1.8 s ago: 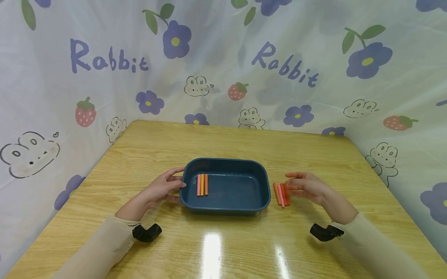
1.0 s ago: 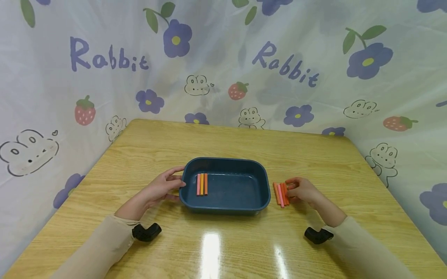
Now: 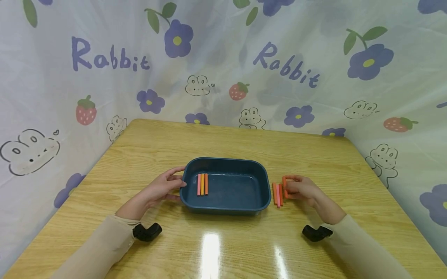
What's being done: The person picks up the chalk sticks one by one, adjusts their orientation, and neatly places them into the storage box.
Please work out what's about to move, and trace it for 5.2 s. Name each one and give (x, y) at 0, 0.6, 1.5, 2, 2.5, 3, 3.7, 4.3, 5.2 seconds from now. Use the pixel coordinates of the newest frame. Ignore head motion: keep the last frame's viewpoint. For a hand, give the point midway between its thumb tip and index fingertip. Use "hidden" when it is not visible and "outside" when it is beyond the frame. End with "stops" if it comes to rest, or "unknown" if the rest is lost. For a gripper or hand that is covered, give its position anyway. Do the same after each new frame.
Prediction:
red-orange chalk stick: (284, 187) (279, 178) (261, 169) (249, 166) (236, 167) (228, 166) (214, 174) (211, 183) (209, 185)
right hand: (278, 181) (273, 173) (255, 163) (243, 161) (230, 162) (221, 161) (205, 171) (201, 183) (205, 169)

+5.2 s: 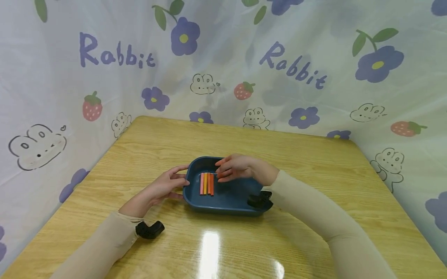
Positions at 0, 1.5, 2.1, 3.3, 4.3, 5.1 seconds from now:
red-orange chalk stick: (285, 198) (285, 198) (285, 198) (285, 196) (285, 189) (279, 175)
right hand: (209, 168) (256, 173) (279, 178) (279, 191) (279, 184) (273, 169)

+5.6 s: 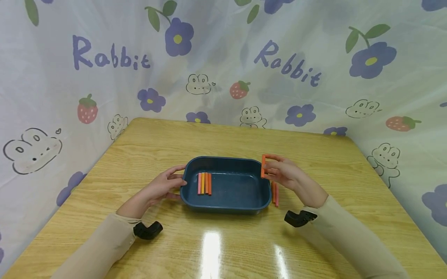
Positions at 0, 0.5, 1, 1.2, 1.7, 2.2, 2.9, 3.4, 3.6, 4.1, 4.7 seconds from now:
red-orange chalk stick: (263, 166) (247, 165) (235, 164) (229, 164) (221, 170) (215, 177) (212, 184) (217, 184) stops
right hand: (258, 161) (241, 159) (229, 159) (223, 160) (212, 168) (207, 177) (205, 181) (207, 172) (210, 168) (227, 163) (255, 167)

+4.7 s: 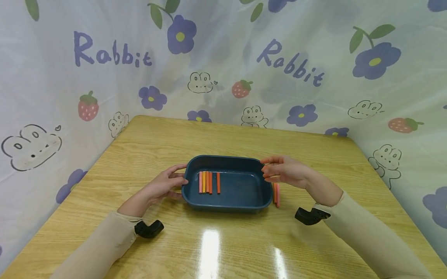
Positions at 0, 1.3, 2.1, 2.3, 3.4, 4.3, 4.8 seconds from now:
pink chalk stick: (278, 195) (278, 195) (278, 193) (281, 192) (269, 170) (244, 161) (230, 163)
right hand: (256, 166) (274, 191) (270, 192) (272, 187) (264, 166) (236, 157) (222, 161)

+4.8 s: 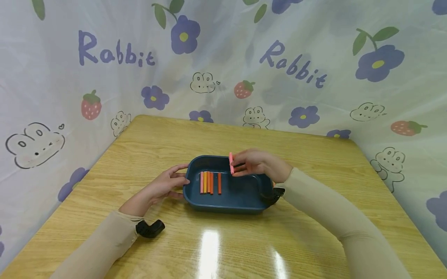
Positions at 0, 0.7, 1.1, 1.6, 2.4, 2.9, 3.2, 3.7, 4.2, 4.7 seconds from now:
pink chalk stick: (232, 164) (226, 175) (226, 179) (222, 182) stops
right hand: (223, 161) (216, 177) (217, 181) (216, 182) (216, 173) (227, 165) (240, 165) (263, 169) (275, 181) (269, 187)

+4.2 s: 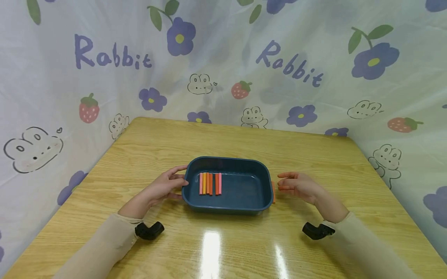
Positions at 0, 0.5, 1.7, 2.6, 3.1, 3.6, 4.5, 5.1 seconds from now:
light orange chalk stick: (274, 193) (274, 192) (277, 180) (263, 167) (250, 163) (237, 162) (224, 172) (222, 180)
right hand: (273, 180) (268, 186) (272, 175) (258, 161) (245, 157) (230, 157) (216, 171) (214, 182)

